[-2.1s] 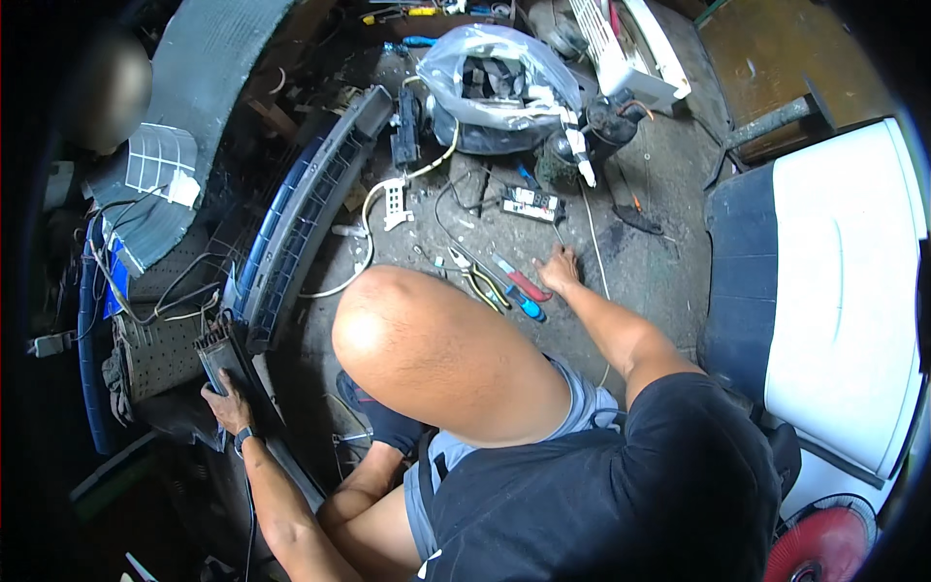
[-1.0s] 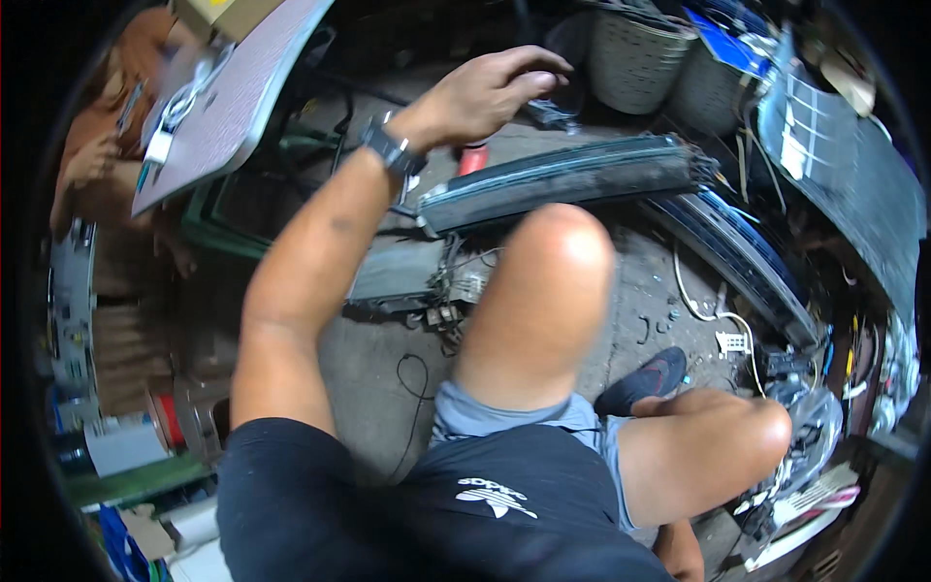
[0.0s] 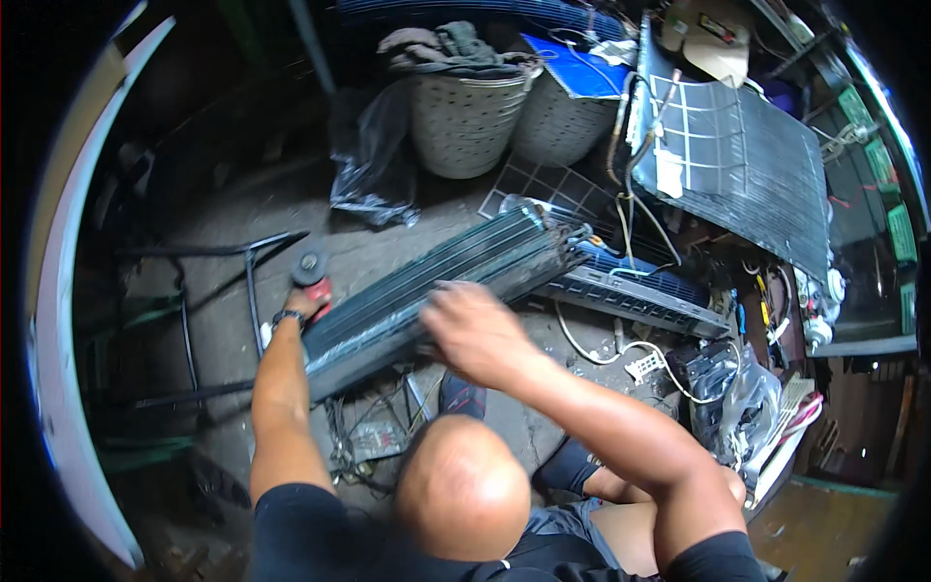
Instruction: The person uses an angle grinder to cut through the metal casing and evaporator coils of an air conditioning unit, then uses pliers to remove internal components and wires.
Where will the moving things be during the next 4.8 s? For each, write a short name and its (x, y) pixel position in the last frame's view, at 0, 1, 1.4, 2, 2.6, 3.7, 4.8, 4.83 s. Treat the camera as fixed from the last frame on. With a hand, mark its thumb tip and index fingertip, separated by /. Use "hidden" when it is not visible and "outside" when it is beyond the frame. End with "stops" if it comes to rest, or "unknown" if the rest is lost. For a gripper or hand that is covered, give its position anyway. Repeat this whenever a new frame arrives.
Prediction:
red angle grinder: (316, 288) (212, 294) (286, 373) (370, 348) (364, 347) (590, 215) (752, 279) (743, 298)
finned evaporator coil: (429, 301) (463, 289) (460, 289) (490, 296) (451, 319) (451, 319) (407, 295) (437, 297)
left hand: (332, 298)/(312, 292) (223, 310)/(192, 287) (302, 373)/(277, 359) (376, 358)/(361, 335) (351, 355)/(368, 343) (550, 381)/(539, 344) (397, 345)/(379, 273) (414, 341)/(394, 282)
right hand: (439, 338)/(433, 312) (401, 320)/(413, 311) (397, 314)/(397, 305) (412, 315)/(417, 305) (360, 394)/(382, 354) (580, 282)/(587, 224) (734, 347)/(766, 314) (722, 357)/(754, 326)

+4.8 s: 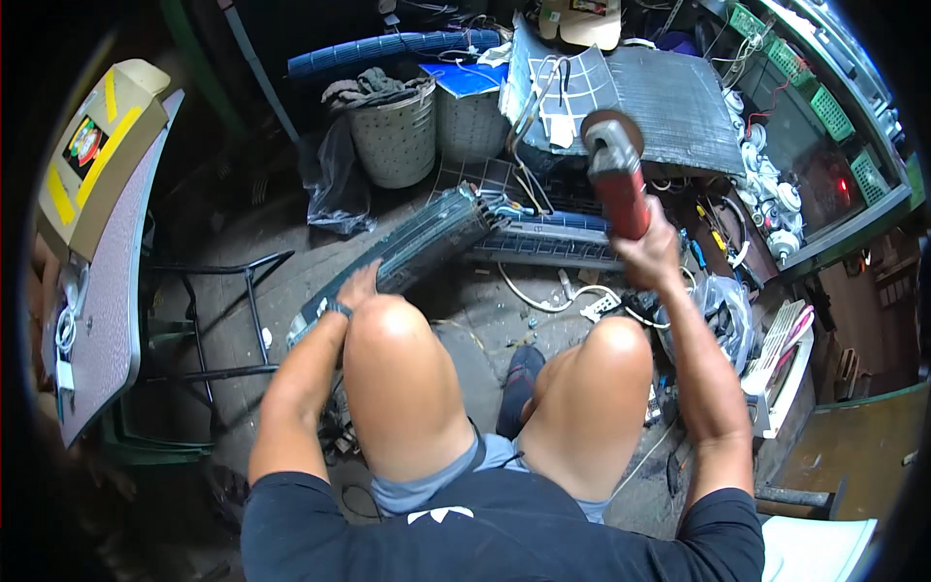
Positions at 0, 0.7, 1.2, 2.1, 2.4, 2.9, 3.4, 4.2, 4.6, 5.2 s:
red angle grinder: (618, 182) (573, 245) (562, 239) (561, 225) (559, 223) (560, 218) (557, 215) (551, 211) (558, 220) (563, 230)
finned evaporator coil: (399, 258) (445, 250) (446, 251) (430, 259) (425, 264) (424, 263) (424, 264) (424, 264) (426, 262) (447, 248)
left hand: (386, 292)/(367, 253) (456, 267)/(431, 255) (459, 281)/(439, 263) stops
right hand: (607, 225)/(630, 195) (567, 282)/(590, 254) (563, 277)/(581, 241) (561, 262)/(579, 229) (565, 260)/(580, 225) (569, 258)/(579, 219) (565, 254)/(578, 217) (563, 253)/(574, 213) (571, 264)/(582, 223) (569, 271)/(586, 234)

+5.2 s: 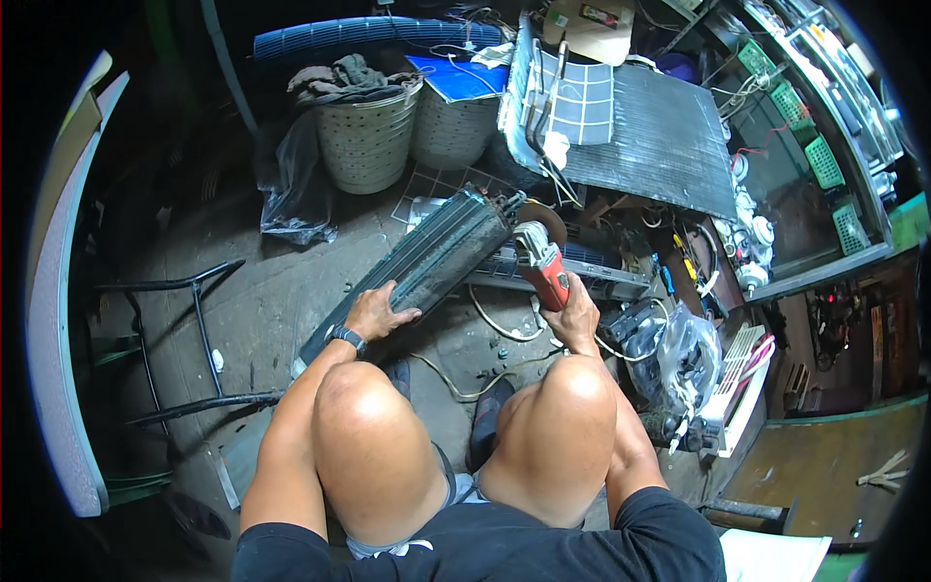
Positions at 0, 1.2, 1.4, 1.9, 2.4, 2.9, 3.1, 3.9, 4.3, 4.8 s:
red angle grinder: (543, 263) (534, 254) (533, 250) (535, 247) (533, 241) (534, 249) (533, 243) (538, 264) stops
finned evaporator coil: (412, 276) (399, 283) (395, 283) (390, 286) (389, 289) (391, 288) (390, 285) (401, 280) (398, 280) (391, 283)
left hand: (420, 315)/(395, 296) (420, 314)/(397, 288) (421, 314)/(398, 288) (423, 314)/(399, 297) (424, 316)/(401, 297) (424, 317)/(401, 297) (424, 315)/(400, 296) (411, 310)/(390, 278) stops
right hand: (544, 309)/(568, 271) (541, 295)/(559, 258) (540, 294)/(558, 256) (542, 297)/(563, 255) (542, 291)/(560, 249) (543, 291)/(559, 255) (541, 291)/(560, 249) (545, 303)/(563, 267) stops

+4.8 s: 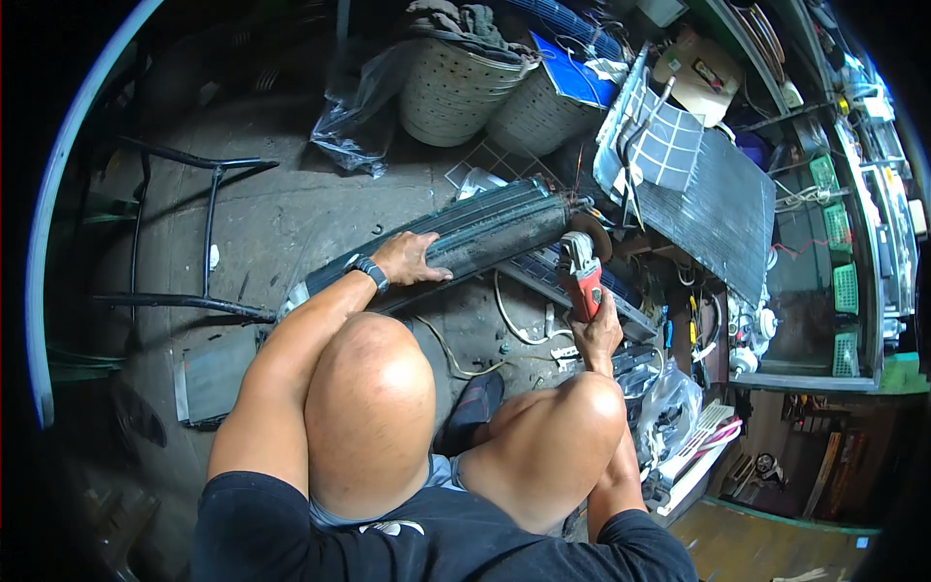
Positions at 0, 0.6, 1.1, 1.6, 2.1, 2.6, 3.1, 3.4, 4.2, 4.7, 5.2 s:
red angle grinder: (582, 274) (586, 270) (586, 270) (583, 263) (584, 260) (583, 254) (583, 254) (585, 253) (582, 242) (585, 272) (583, 287)
left hand: (449, 279)/(433, 243) (452, 278)/(435, 248) (451, 279)/(436, 248) (451, 278)/(437, 242) (452, 277)/(437, 244) (451, 277)/(437, 244) (452, 278)/(438, 246) (453, 277)/(440, 246) (453, 278)/(439, 245) (448, 279)/(433, 242) (428, 271)/(408, 242)
right hand: (572, 316)/(603, 288) (578, 314)/(608, 282) (576, 314)/(607, 282) (579, 304)/(606, 275) (578, 304)/(605, 274) (577, 298)/(606, 269) (577, 298)/(606, 269) (577, 300)/(607, 268) (579, 291)/(606, 258) (573, 317)/(608, 290) (571, 330)/(603, 306)

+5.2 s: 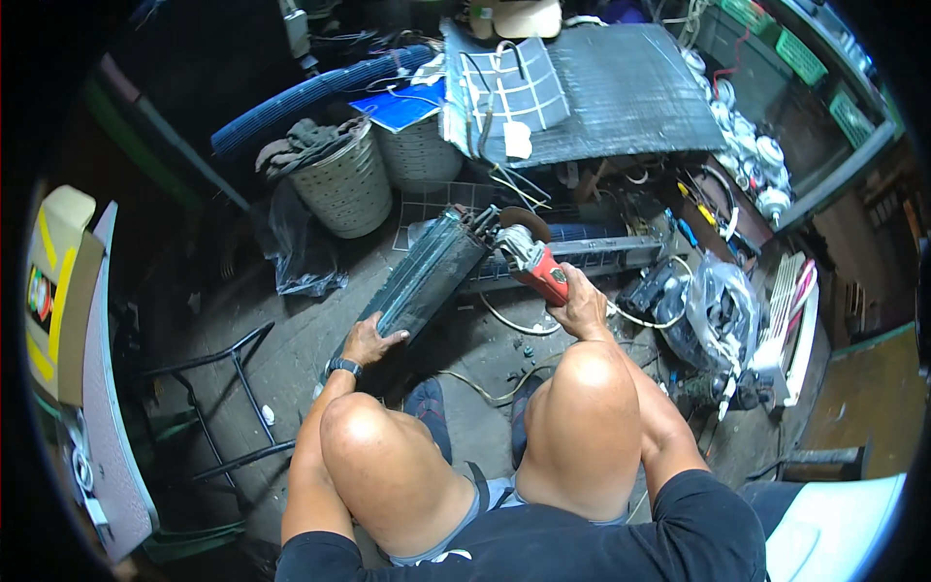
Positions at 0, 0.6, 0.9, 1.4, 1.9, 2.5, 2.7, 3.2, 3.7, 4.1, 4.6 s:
red angle grinder: (535, 263) (534, 264) (522, 248) (515, 242) (520, 238) (519, 241) (521, 238) (522, 238) (527, 247) (540, 247) (538, 270)
finned evaporator coil: (409, 298) (416, 295) (406, 303) (391, 316) (394, 323) (394, 323) (395, 323) (395, 324) (393, 324) (410, 301) (412, 301)
left hand: (406, 337)/(383, 323) (413, 331)/(391, 318) (416, 330)/(393, 315) (420, 330)/(401, 314) (421, 332)/(404, 313) (421, 332)/(405, 313) (421, 332)/(406, 312) (422, 332)/(407, 313) (419, 332)/(402, 313) (415, 332)/(396, 309) (397, 346)/(382, 330)
right hand: (553, 305)/(563, 266) (552, 301)/(558, 262) (545, 287)/(549, 245) (544, 281)/(544, 237) (542, 280)/(544, 235) (542, 280)/(543, 240) (543, 278)/(545, 235) (541, 276)/(545, 235) (552, 286)/(553, 242) (548, 292)/(559, 250) (550, 312)/(562, 272)

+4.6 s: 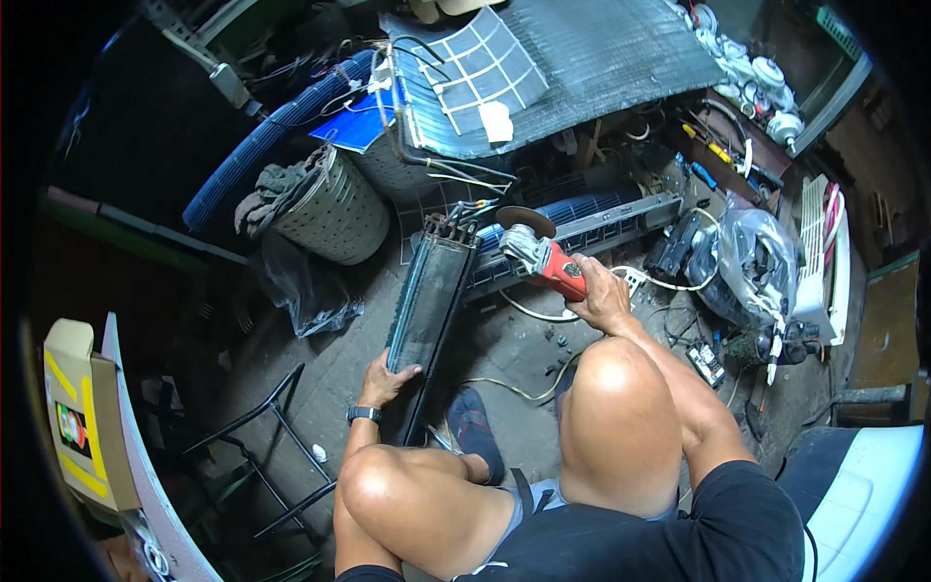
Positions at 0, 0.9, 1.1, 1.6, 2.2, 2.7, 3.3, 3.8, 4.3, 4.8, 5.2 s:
red angle grinder: (545, 260) (541, 266) (529, 257) (513, 252) (526, 241) (522, 241) (523, 241) (521, 244) (518, 238) stops
finned evaporator coil: (423, 320) (420, 325) (420, 322) (414, 338) (407, 361) stops
left hand: (418, 371)/(401, 356) (413, 374)/(395, 377) (414, 365)/(393, 364) (429, 357)/(418, 357) stops
right hand: (569, 302)/(572, 257) (572, 301)/(571, 259) (563, 292)/(559, 249) (552, 285)/(538, 244) (558, 282)/(544, 235) (555, 279)/(549, 230) (558, 276)/(550, 229) (557, 278)/(547, 232) stops

